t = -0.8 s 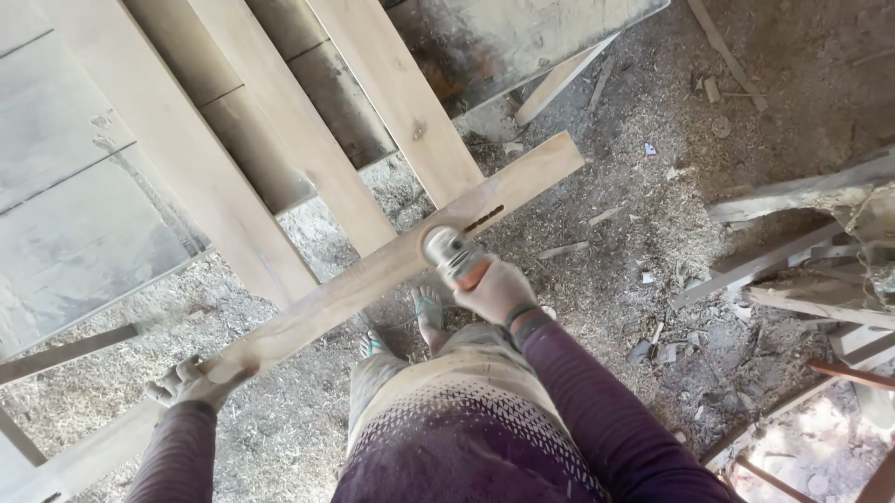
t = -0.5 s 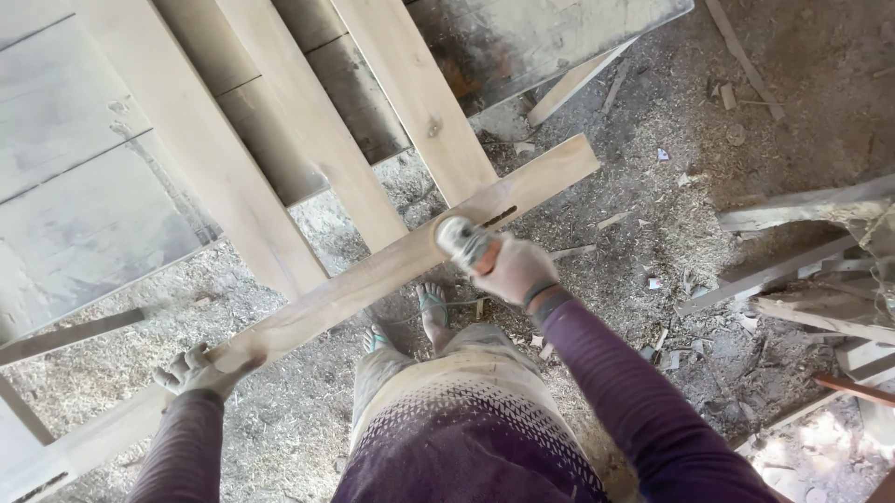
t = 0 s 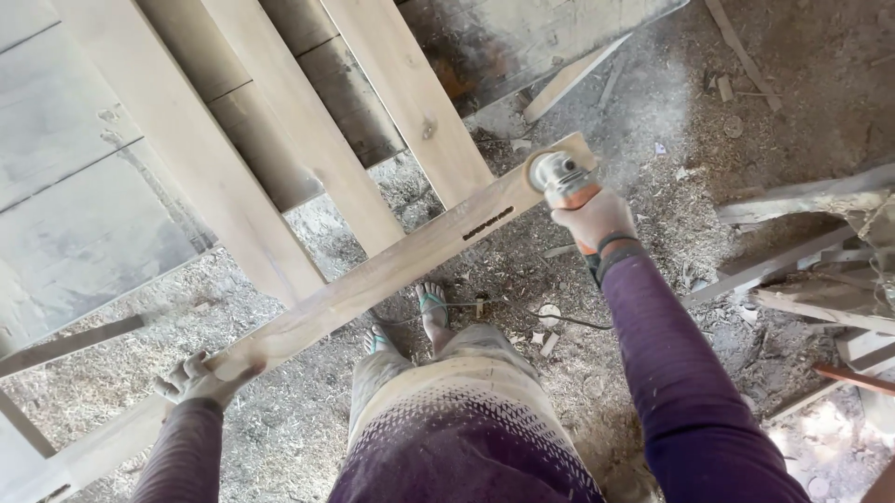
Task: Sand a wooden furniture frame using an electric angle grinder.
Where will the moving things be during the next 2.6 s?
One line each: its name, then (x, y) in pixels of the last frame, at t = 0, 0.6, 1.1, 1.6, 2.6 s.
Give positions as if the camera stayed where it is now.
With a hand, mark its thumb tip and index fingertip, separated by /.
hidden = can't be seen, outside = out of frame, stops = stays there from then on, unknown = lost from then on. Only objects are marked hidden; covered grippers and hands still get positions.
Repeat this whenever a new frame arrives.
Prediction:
orange and silver angle grinder: (571, 190) (589, 204) (548, 203) (416, 281) (339, 320)
left hand: (265, 364)/(213, 357) (269, 367)/(216, 355) (273, 371)/(215, 354) (270, 365)/(216, 357) (173, 409)/(106, 391)
right hand: (555, 218)/(577, 202) (568, 215)/(590, 200) (529, 221)/(544, 212) (414, 308)/(432, 285) (326, 341)/(342, 324)

